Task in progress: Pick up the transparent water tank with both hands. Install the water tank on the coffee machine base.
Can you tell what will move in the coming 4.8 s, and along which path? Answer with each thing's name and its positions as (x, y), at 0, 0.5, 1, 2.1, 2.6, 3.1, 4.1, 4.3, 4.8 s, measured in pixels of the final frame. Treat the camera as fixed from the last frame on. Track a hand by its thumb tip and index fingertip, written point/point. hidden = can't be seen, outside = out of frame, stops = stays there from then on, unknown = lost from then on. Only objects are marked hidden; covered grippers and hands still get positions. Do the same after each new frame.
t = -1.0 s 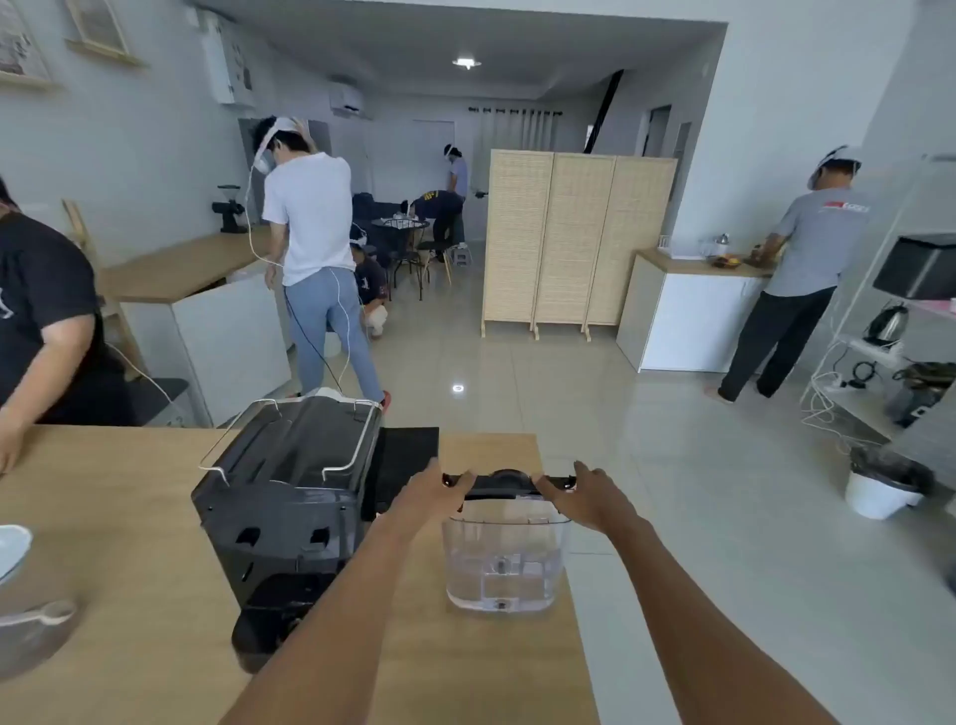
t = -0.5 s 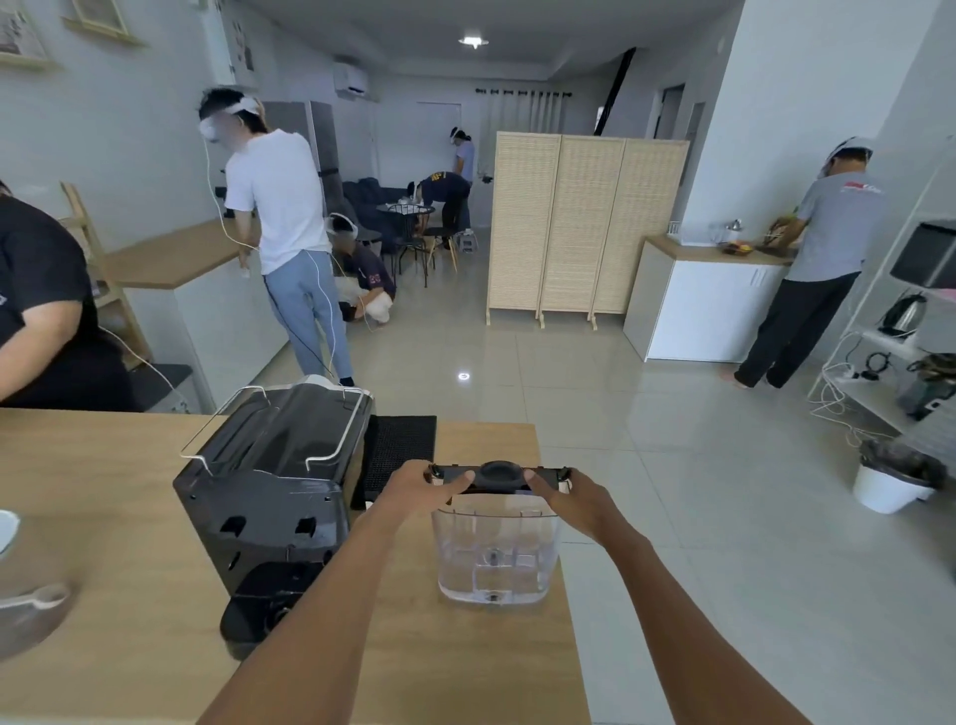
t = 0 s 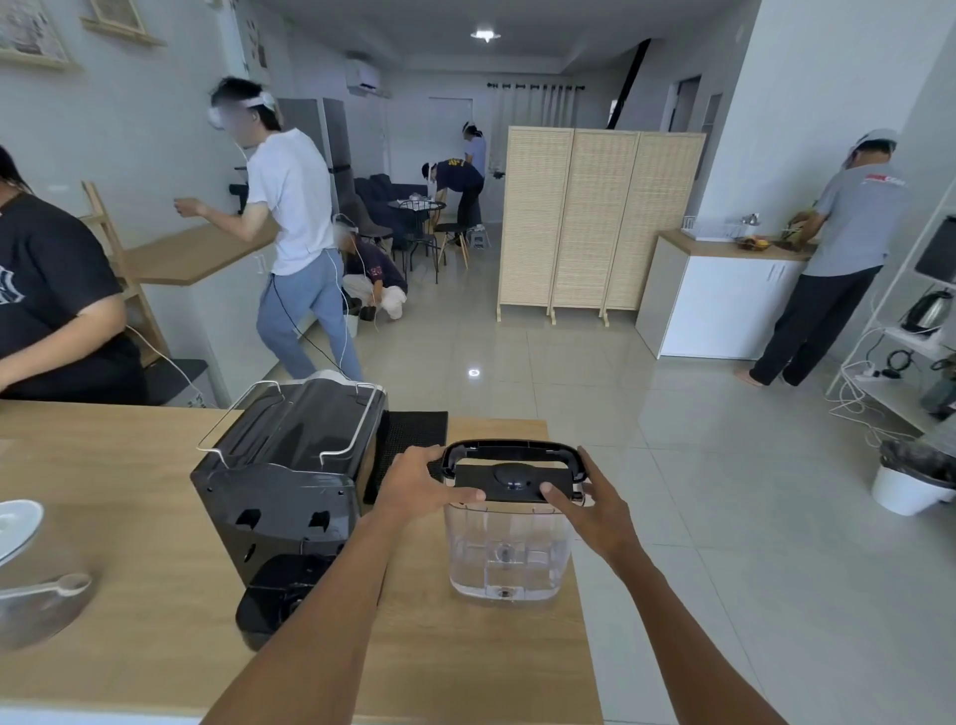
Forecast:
transparent water tank with black lid: (508, 531) (508, 532) (508, 532) (508, 538) (507, 535) (509, 532) (406, 557) (334, 554) (245, 548)
left hand: (493, 493)/(452, 453) (467, 478)/(448, 447) (460, 476)/(450, 450) (469, 499)/(468, 462) (475, 502)/(469, 461) (467, 538)/(465, 461) (353, 552)/(337, 465) (291, 547)/(265, 459) (211, 537)/(188, 456)
right hand: (543, 486)/(569, 454) (552, 484)/(568, 446) (575, 465)/(576, 447) (555, 504)/(560, 466) (541, 512)/(559, 461) (531, 529)/(563, 467) (433, 556)/(475, 470) (364, 550)/(412, 459) (282, 542)/(326, 459)

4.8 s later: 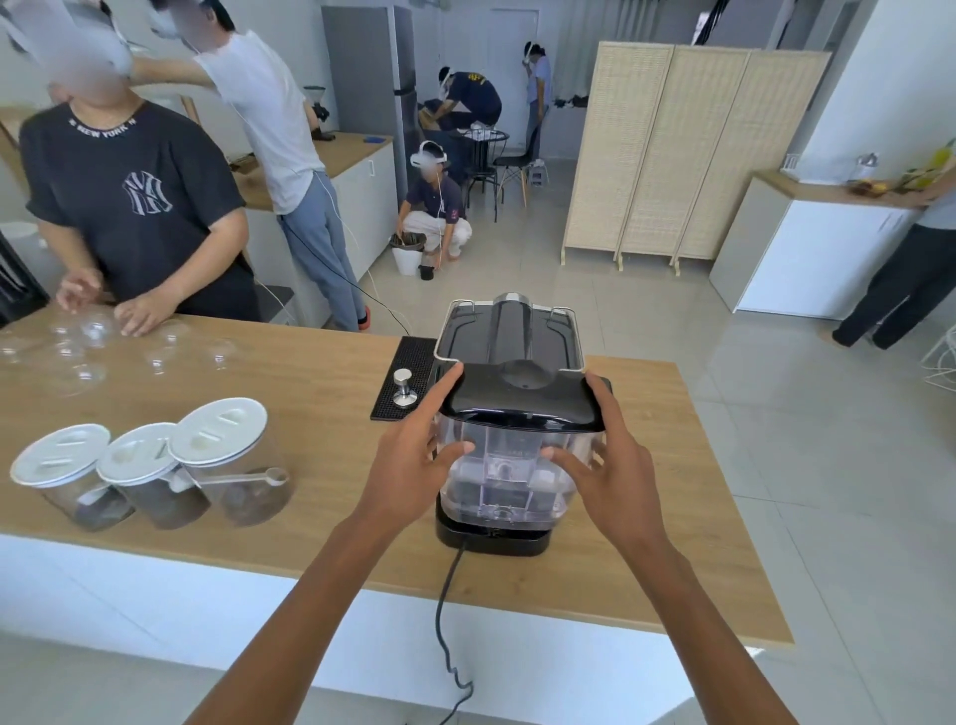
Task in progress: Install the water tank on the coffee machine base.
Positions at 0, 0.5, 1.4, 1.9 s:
transparent water tank with black lid: (512, 451) (499, 456) (493, 459) (493, 460)
left hand: (469, 440)/(454, 362) (460, 433)/(445, 365) (454, 447)/(439, 392) (454, 452)/(431, 393)
right hand: (545, 448)/(589, 373) (532, 444)/(582, 377) (525, 450)/(569, 395) (522, 454)/(577, 396)

